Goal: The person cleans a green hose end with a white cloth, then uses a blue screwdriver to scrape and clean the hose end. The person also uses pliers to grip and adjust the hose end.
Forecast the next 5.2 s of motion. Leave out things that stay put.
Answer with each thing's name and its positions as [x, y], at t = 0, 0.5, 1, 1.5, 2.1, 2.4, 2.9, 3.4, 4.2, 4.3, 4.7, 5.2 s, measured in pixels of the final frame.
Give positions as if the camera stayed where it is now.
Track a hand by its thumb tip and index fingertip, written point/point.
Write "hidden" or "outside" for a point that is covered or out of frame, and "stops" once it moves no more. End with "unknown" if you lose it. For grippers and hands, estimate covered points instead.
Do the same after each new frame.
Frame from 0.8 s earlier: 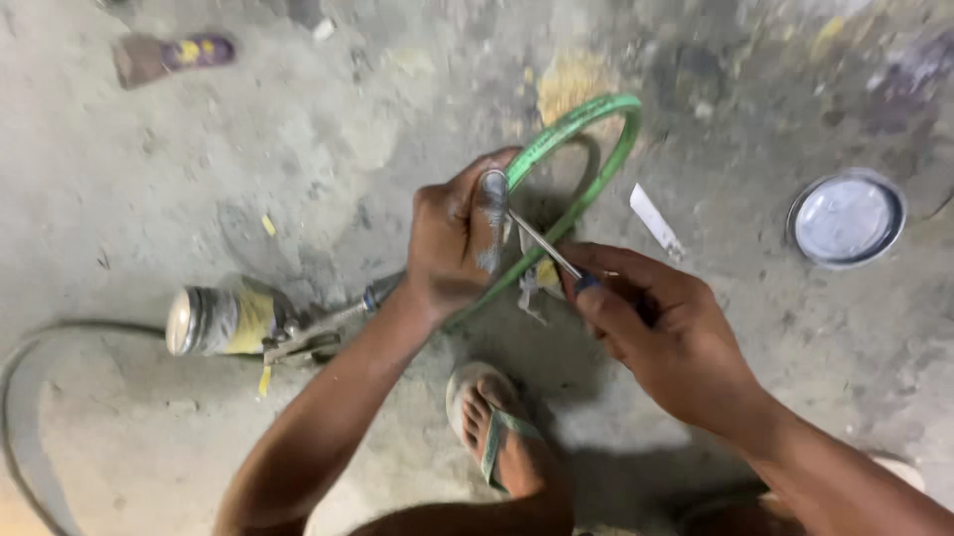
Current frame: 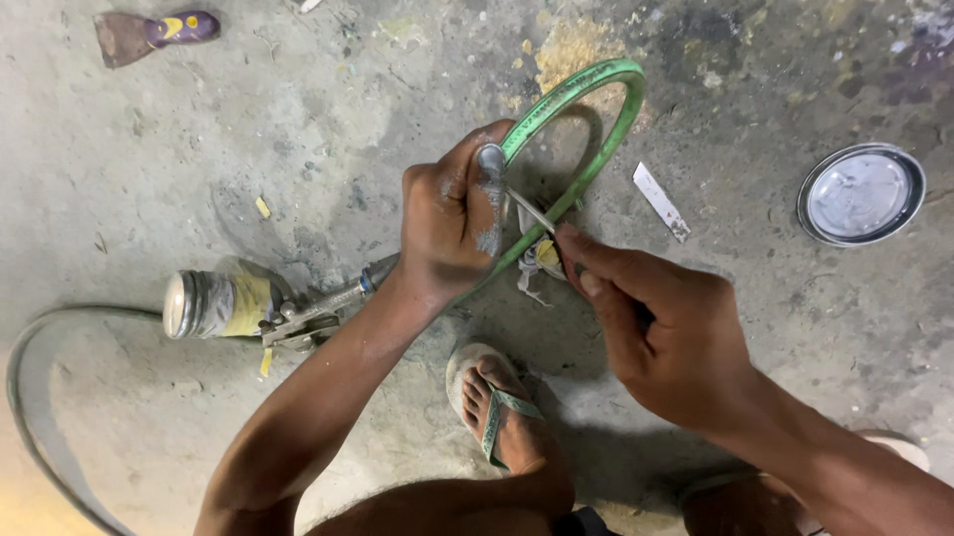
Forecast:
green hose: [632, 74] [637, 88] [632, 76] [654, 94] [644, 96] [647, 70] [602, 70] [549, 195] [559, 116] [561, 106] [545, 127] [524, 137]
blue screwdriver: [555, 231] [582, 262] [597, 253] [565, 243] [581, 264] [596, 239] [715, 87] [692, 123] stops
red-handled pliers: hidden hidden hidden hidden hidden hidden [570, 273] [570, 273] [544, 237] [552, 232] [611, 247] [674, 205]
white cloth: hidden hidden hidden hidden hidden hidden [458, 174] [453, 179] [382, 145] [380, 126] [361, 146] [367, 167]
left hand: [495, 160]/[524, 135] [503, 184]/[514, 147] [491, 155]/[533, 139] [508, 186]/[535, 154] [518, 208]/[531, 160] [469, 165]/[492, 165] [431, 152]/[469, 124] [460, 210]/[453, 134] [379, 144]/[389, 138] [372, 131]/[381, 117] [393, 150]/[375, 108] [390, 162]/[373, 140]
right hand: [593, 285]/[572, 234] [598, 287]/[573, 238] [595, 299]/[570, 257] [606, 306]/[584, 253] [599, 301]/[579, 246] [608, 259]/[588, 208] [658, 151]/[685, 73] [550, 180]/[541, 158] [550, 288]/[575, 237] [564, 283]/[583, 233] [623, 267]/[634, 253] [701, 229]/[687, 246]

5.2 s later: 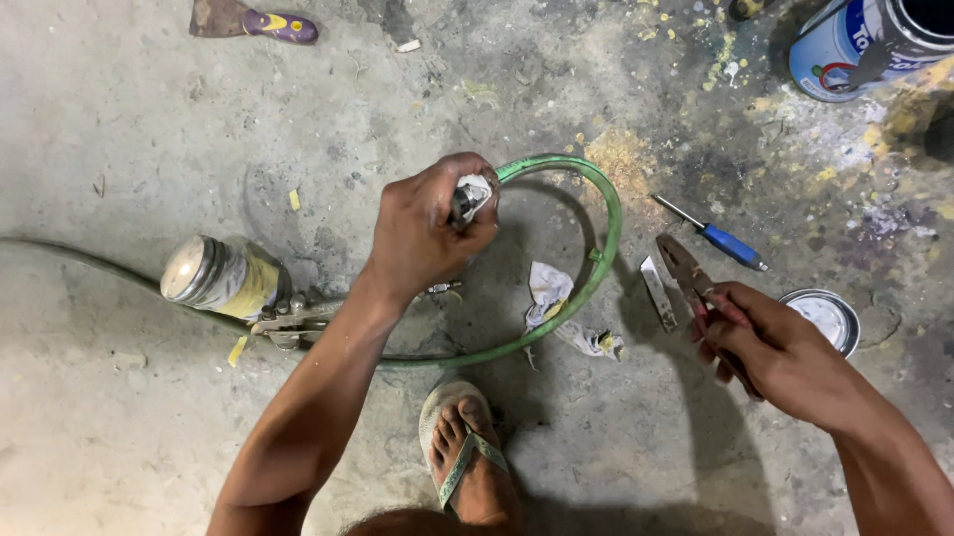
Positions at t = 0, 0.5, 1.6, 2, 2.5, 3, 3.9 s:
green hose: [613, 208] [605, 197] [642, 179] [650, 183] [647, 189] [587, 364] [595, 384]
red-handled pliers: [701, 295] [663, 274] [641, 277] [648, 281] [672, 283] [772, 369] [848, 395]
white cloth: [473, 195] [513, 206] hidden hidden [583, 197] [660, 194] hidden
left hand: [489, 196]/[490, 175] [498, 220]/[533, 196] [567, 230]/[582, 192] [565, 222]/[593, 200] [578, 222]/[614, 179] [646, 147]/[690, 160] [873, 185]/[751, 230]
right hand: [713, 320]/[697, 331] [655, 330]/[656, 306] [663, 313]/[671, 284] [669, 316]/[674, 289] [678, 337]/[649, 324] [845, 468]/[765, 469] outside/[880, 500]

